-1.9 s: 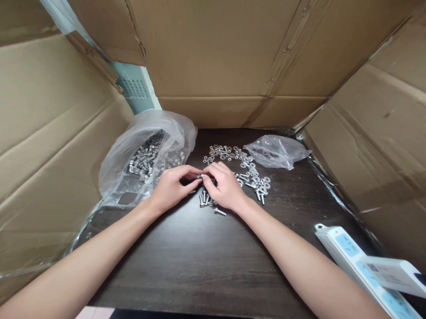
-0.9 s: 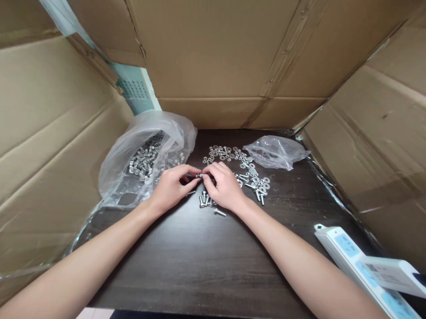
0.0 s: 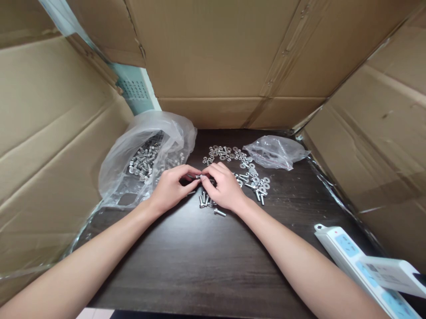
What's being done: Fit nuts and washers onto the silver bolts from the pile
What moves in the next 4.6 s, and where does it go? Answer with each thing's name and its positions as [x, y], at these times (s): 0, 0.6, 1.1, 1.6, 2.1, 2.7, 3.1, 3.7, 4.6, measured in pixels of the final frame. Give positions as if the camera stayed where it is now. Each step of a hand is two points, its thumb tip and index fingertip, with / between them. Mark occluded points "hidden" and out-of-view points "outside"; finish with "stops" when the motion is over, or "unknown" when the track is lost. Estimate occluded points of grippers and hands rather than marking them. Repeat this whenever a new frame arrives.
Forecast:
right hand: [203, 176]/[201, 179] [203, 177]/[201, 179] [203, 177]/[201, 179] [204, 178]/[201, 178] [205, 178]/[201, 178] [206, 179]/[201, 177] [206, 179]/[201, 177] [212, 173]/[204, 174] [208, 169]/[200, 170]

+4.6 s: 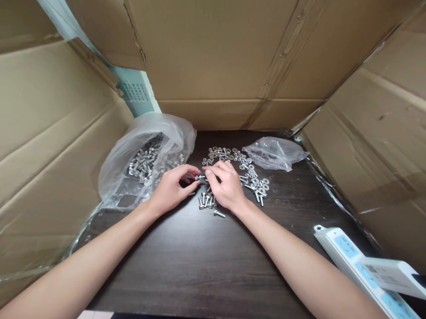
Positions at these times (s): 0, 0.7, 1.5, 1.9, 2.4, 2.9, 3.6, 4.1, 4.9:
right hand: [207, 170]/[200, 171] [206, 178]/[202, 178] [202, 179]/[199, 181] stops

